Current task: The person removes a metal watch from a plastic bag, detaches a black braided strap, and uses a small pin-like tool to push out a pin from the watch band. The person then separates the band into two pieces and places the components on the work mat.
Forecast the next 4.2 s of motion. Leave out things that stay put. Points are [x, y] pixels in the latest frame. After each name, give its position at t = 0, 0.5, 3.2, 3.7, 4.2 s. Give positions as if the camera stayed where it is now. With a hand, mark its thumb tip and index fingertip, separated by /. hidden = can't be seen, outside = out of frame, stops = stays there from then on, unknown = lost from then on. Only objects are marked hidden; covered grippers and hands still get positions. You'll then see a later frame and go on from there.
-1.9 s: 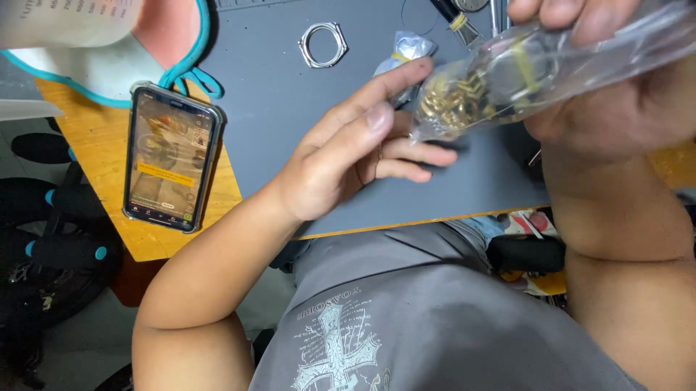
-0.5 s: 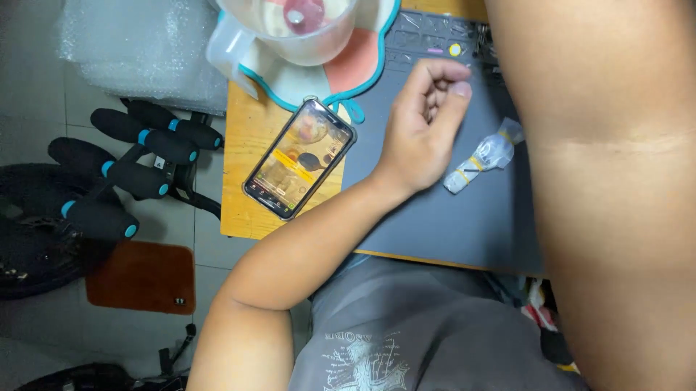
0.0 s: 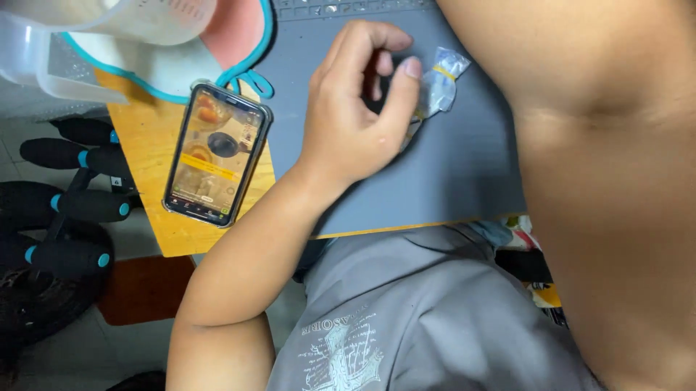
empty silver watch case: [376, 48] [376, 48] [376, 48] [378, 45] [383, 24]
left hand: [413, 66]/[409, 56] [432, 135]/[415, 92] [462, 147]/[424, 147] [421, 99]/[389, 91] [444, 94]/[426, 85]

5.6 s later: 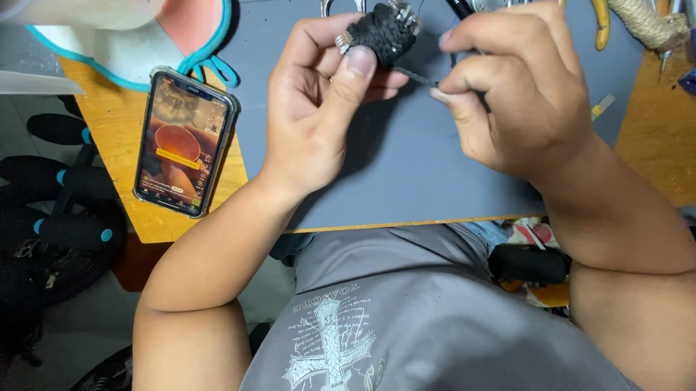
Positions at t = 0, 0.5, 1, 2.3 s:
silver metal link watch: [378, 33] [399, 72] [379, 46] [358, 32]
black braided cord: [397, 54] [427, 51] [425, 54] [400, 87]
left hand: [366, 61]/[367, 27] [368, 60]/[396, 35] [340, 40]/[370, 21] [331, 40]/[342, 8]
right hand: [444, 77]/[452, 79] [519, 21]/[500, 14] [561, 30]/[550, 53] [432, 146]/[436, 110]

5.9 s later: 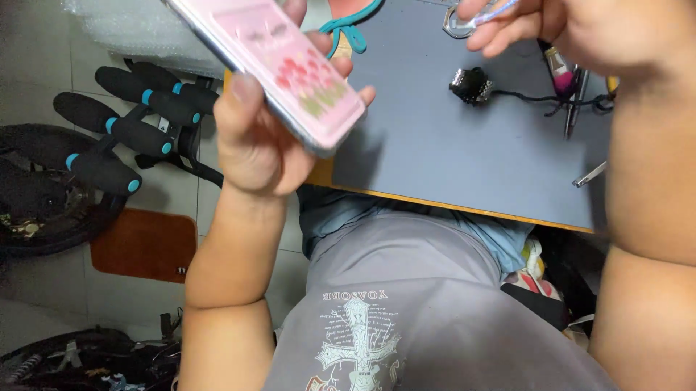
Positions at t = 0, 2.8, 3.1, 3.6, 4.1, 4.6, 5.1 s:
silver metal link watch: [471, 86] [471, 86] [471, 86] [468, 88] [484, 31] [495, 57] [503, 35]
black braided cord: [533, 99] [533, 99] [623, 81] [528, 46] [570, 25] [570, 42] [590, 24]
left hand: [266, 92]/[304, 19] [505, 9]/[509, 5] [497, 16]/[499, 10] [477, 96]/[485, 53] [515, 31]/outside [524, 49]/[533, 15] [517, 13]/outside
right hand: outside/[504, 15] [529, 85]/[546, 48] [512, 87]/[522, 83] [545, 47]/[535, 36] [589, 57]/[581, 34] [572, 59]/[559, 51] [511, 93]/outside

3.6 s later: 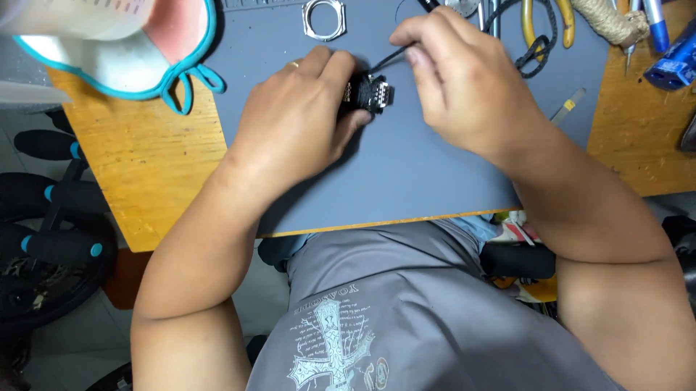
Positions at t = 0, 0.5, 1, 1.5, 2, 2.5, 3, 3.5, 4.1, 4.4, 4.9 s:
silver metal link watch: [368, 93] [351, 35] [373, 66] [371, 40] [386, 69] [348, 12] [386, 71] [392, 62] [408, 123] [377, 48] [412, 119]
black braided cord: [397, 56] [424, 38] [433, 58] [438, 47] [442, 50] [412, 66] [439, 49] [418, 102] [414, 87] [418, 126] [496, 50]
left hand: [364, 122]/[354, 71] [361, 58]/[336, 12] [375, 85]/[375, 34] [342, 52]/[348, 3] [375, 82]/[376, 38] [329, 37]/outside [376, 86]/[370, 36] [366, 85]/[358, 26] [384, 133]/[392, 91] [363, 70]/[353, 38] [382, 125]/[389, 78]
right hand: [416, 54]/[400, 43] [463, 68]/[444, 45] [448, 69]/[430, 62] [397, 117]/outside [438, 69]/[440, 62] [379, 149]/[421, 41] [446, 52]/[436, 53] [389, 145]/outside [397, 101]/[390, 60] [434, 91]/[429, 100] [376, 125]/[396, 9]

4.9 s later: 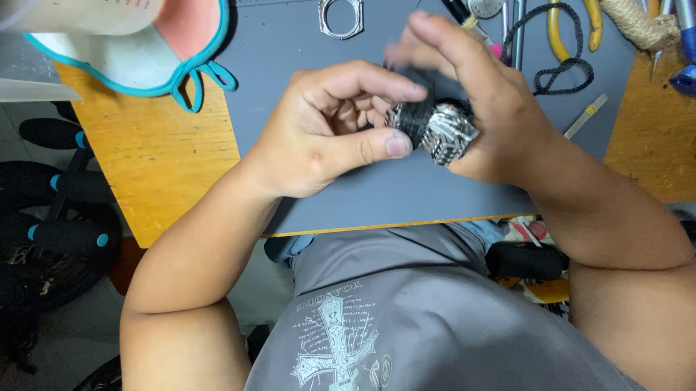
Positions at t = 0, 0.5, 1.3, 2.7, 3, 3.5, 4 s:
silver metal link watch: [432, 128] [392, 45] [411, 66] [415, 93] [429, 127] [423, 103] [374, 35]
black braided cord: [533, 67] [439, 157] [462, 111] [439, 141] [550, 57] [483, 102] [474, 107]
left hand: [406, 140]/[416, 91] [372, 66]/[368, 35] [398, 88]/[396, 52] [381, 103]/[386, 53] [405, 142]/[417, 94] [412, 107]/[421, 72] [338, 45]/[340, 15]
right hand: [397, 135]/[426, 19] [430, 149]/[444, 113] [504, 112]/[516, 133] [388, 178]/[438, 15] [414, 133]/[405, 76] [501, 87]/[518, 108] [439, 152]/[462, 154]

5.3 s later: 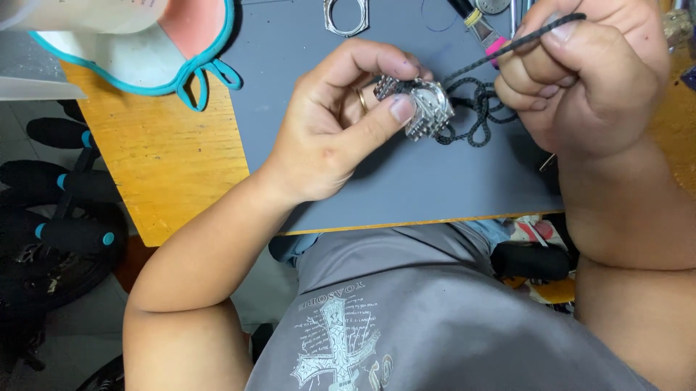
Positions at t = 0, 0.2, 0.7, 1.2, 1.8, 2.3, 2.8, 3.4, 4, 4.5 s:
silver metal link watch: [418, 104] [412, 83] [373, 24] [377, 43] [420, 136] [405, 90] [345, 23] [421, 78] [409, 104] [427, 75]
black braided cord: [478, 98] [479, 98] [470, 109] [445, 95] [472, 91] [479, 95] [435, 83] stops
left hand: [408, 107]/[407, 76] [409, 96]/[400, 26] [335, 34]/[352, 6] [333, 45]/[348, 9] [396, 118]/[429, 88] [400, 88]/[413, 63] [323, 19]/outside [394, 82]/[402, 27] [433, 139]/[416, 54] [376, 64]/[390, 71]
right hand: [550, 38]/[521, 42] [569, 31]/[555, 58] [467, 194]/[516, 192] [387, 124]/outside [475, 39]/[464, 45] [580, 21]/[599, 62] [397, 145]/outside [413, 92]/[416, 50] [419, 105]/[413, 77] [447, 80]/[449, 30]

